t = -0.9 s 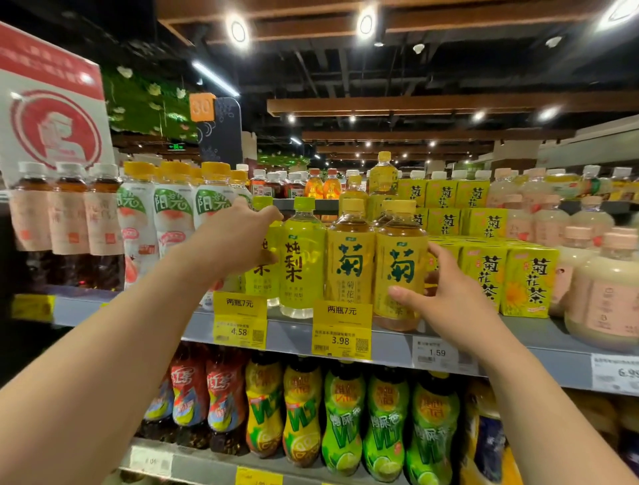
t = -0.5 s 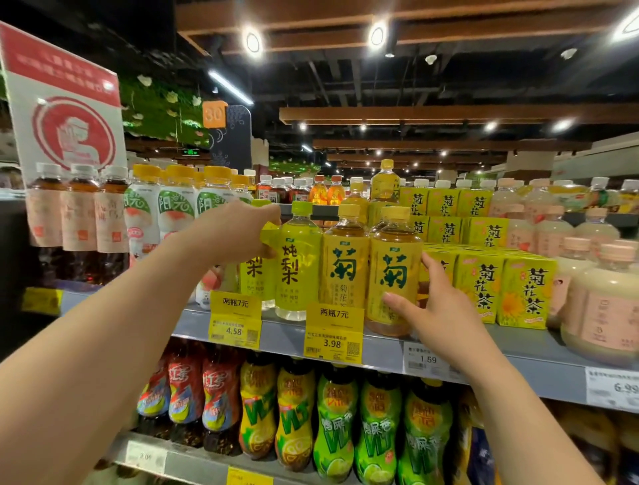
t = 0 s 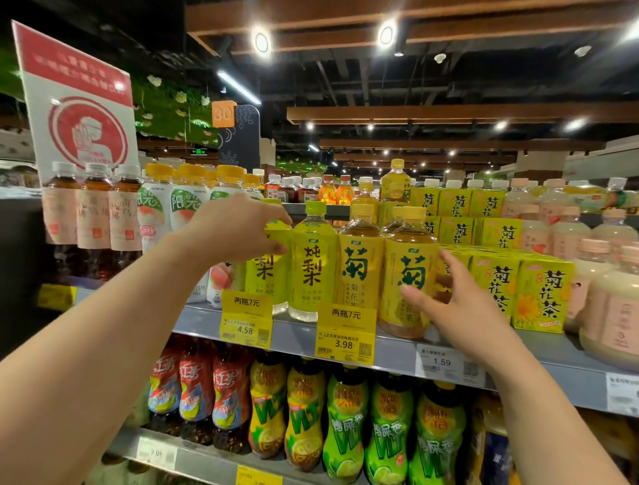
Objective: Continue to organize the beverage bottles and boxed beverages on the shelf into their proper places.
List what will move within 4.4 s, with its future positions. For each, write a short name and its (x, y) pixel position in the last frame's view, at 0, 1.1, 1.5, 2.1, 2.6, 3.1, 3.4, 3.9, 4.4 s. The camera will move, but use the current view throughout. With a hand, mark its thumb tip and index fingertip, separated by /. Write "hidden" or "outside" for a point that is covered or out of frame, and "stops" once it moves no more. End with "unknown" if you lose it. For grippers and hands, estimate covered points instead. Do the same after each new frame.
yellow chrysanthemum tea bottle: (408, 275) (382, 264) (382, 264) (382, 264) (382, 264) hidden hidden hidden hidden
green pear drink bottle: (268, 260) (225, 252) stops
white peach drink bottle with yellow cap: (156, 215) (129, 228) (126, 228) (142, 230) (147, 232) (152, 232) (154, 231) (160, 226) (160, 226)
white peach drink bottle with yellow cap: (189, 205) (189, 205) (189, 205) (189, 205) (189, 205) (199, 236) (202, 236) (190, 229) (190, 229)
left hand: (290, 246)/(290, 217) (136, 255)/(123, 238) (136, 245)/(132, 230) (156, 191)/(155, 148) (155, 205)/(142, 148) (151, 203)/(137, 150) (144, 219)/(133, 168) (100, 370)/(108, 354) (130, 351)/(119, 335)
right hand: (406, 280)/(444, 241) (206, 260)/(225, 245) (198, 219)/(223, 202) (208, 191)/(219, 161) (169, 175)/(183, 146) (175, 174)/(192, 169) (174, 175)/(187, 159) (136, 395)/(151, 367) (199, 374)/(228, 356)

